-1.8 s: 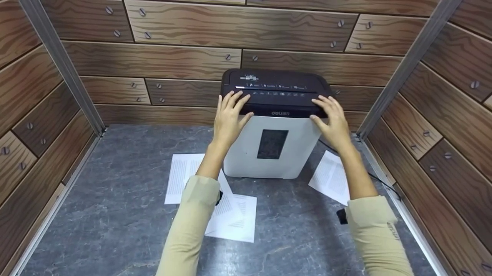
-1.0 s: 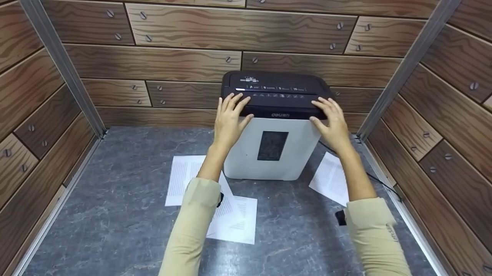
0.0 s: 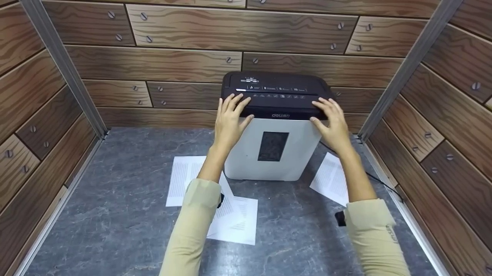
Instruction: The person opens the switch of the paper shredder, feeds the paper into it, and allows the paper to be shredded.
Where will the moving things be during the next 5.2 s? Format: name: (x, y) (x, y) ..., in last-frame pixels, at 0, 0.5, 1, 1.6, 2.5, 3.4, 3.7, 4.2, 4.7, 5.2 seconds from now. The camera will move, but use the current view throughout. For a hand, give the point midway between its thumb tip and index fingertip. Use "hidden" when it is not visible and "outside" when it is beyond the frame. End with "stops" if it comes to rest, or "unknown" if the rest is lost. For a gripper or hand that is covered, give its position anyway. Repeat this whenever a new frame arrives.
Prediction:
printed paper sheet: (227, 207) (227, 207) (227, 207) (227, 207) (227, 207) (213, 203) (213, 203) (212, 201) (227, 200) (248, 182)

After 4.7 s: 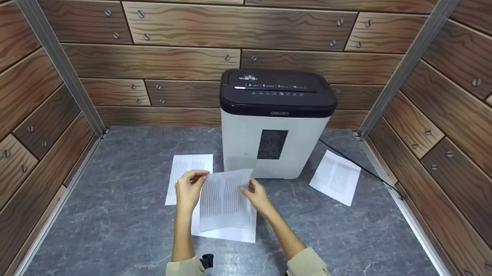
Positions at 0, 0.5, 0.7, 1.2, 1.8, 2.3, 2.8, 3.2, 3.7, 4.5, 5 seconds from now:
printed paper sheet: (225, 199) (246, 181) (254, 175) (258, 173) (261, 174) (263, 172) (268, 161) (276, 141) (288, 97) (286, 85) (288, 88)
left hand: (215, 177) (230, 171) (237, 174) (242, 172) (243, 173) (244, 172) (249, 161) (255, 137) (261, 95) (259, 86) (261, 88)
right hand: (251, 186) (274, 175) (282, 172) (290, 173) (293, 173) (295, 172) (302, 161) (314, 138) (333, 96) (322, 86) (320, 92)

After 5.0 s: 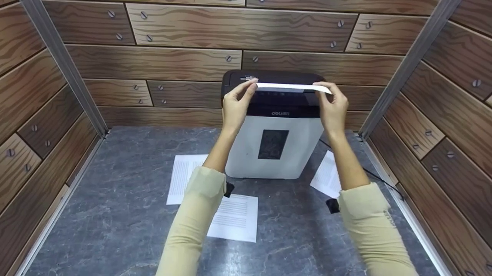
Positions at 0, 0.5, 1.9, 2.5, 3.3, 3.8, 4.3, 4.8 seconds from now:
left hand: (262, 89) (263, 96) (260, 111) stops
right hand: (320, 92) (318, 99) (317, 112) (317, 112) unknown

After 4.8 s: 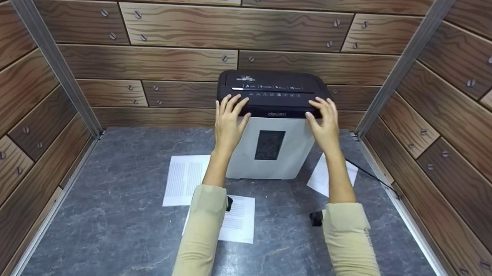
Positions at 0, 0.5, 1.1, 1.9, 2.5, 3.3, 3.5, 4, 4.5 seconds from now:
printed paper sheet: (233, 219) (233, 219) (233, 219) (233, 219) (221, 218) (221, 217) (222, 217) (223, 216) (243, 204)
left hand: (256, 112) (256, 112) (256, 112) (251, 122) (217, 191) (210, 204) (208, 204) (213, 204) (242, 185)
right hand: (313, 113) (313, 113) (313, 113) (310, 125) (251, 199) (252, 211) (253, 210) (253, 210) (258, 181)

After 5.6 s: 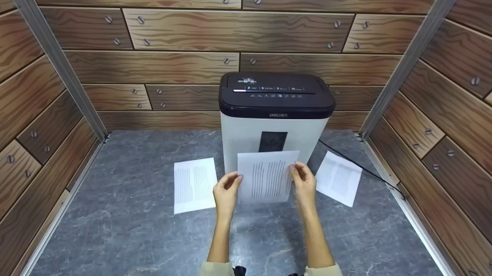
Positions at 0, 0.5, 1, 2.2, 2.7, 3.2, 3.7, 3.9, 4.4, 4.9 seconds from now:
printed paper sheet: (265, 178) (264, 178) (265, 178) (284, 123) (293, 89) (288, 91) (288, 91) (286, 90) (286, 95) (287, 97)
left hand: (247, 178) (246, 178) (246, 178) (258, 128) (262, 98) (261, 96) (259, 91) (259, 90) (259, 94) (261, 95)
right hand: (296, 169) (297, 175) (297, 176) (323, 125) (332, 94) (322, 97) (322, 91) (321, 91) (318, 93) (314, 93)

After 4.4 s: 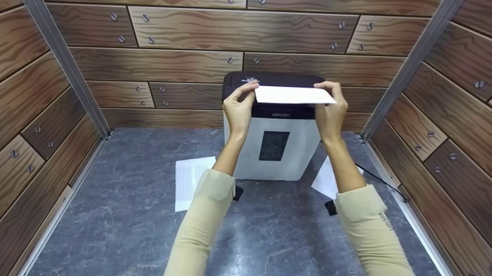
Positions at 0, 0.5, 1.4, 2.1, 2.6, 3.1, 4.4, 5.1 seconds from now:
printed paper sheet: (291, 94) (291, 96) (289, 92) (284, 85) (284, 85) (284, 85) hidden hidden
left hand: (263, 93) (264, 94) (265, 97) (264, 108) (263, 114) stops
right hand: (321, 93) (317, 93) (315, 96) (319, 108) (316, 114) unknown

